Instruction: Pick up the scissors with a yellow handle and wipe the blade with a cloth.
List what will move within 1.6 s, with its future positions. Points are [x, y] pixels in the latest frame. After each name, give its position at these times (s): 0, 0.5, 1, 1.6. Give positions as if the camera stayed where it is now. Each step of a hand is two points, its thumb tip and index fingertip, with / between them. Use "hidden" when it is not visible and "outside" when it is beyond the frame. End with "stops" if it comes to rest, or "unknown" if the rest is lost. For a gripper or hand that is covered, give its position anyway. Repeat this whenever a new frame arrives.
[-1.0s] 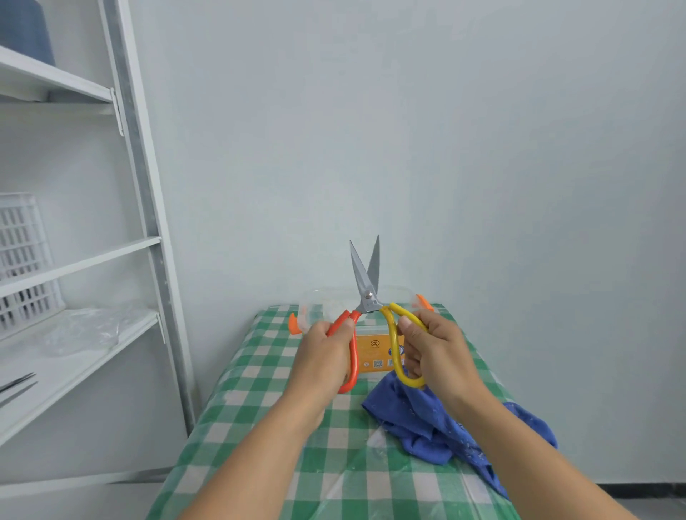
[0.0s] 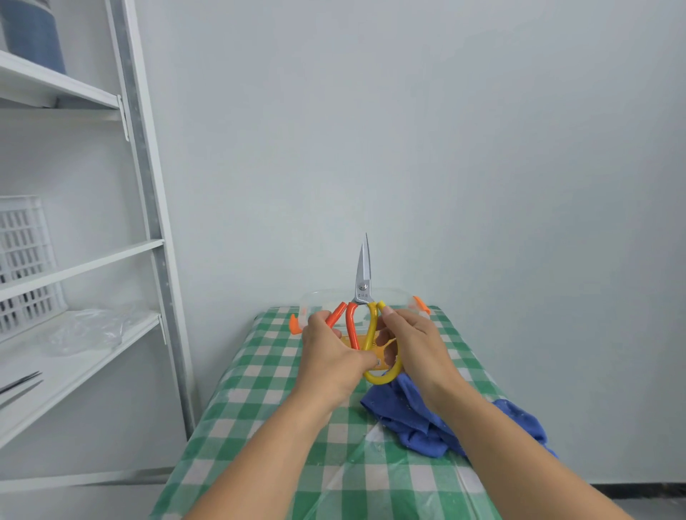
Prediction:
scissors with yellow and red handles: [363, 301] [375, 297] [365, 300] [348, 307]
left hand: [381, 362]/[341, 313] [372, 348]/[337, 303] [339, 319]/[340, 311] [313, 302]/[320, 296]
right hand: [383, 307]/[373, 333] [390, 300]/[374, 318] [369, 311]/[355, 317] [378, 302]/[375, 310]

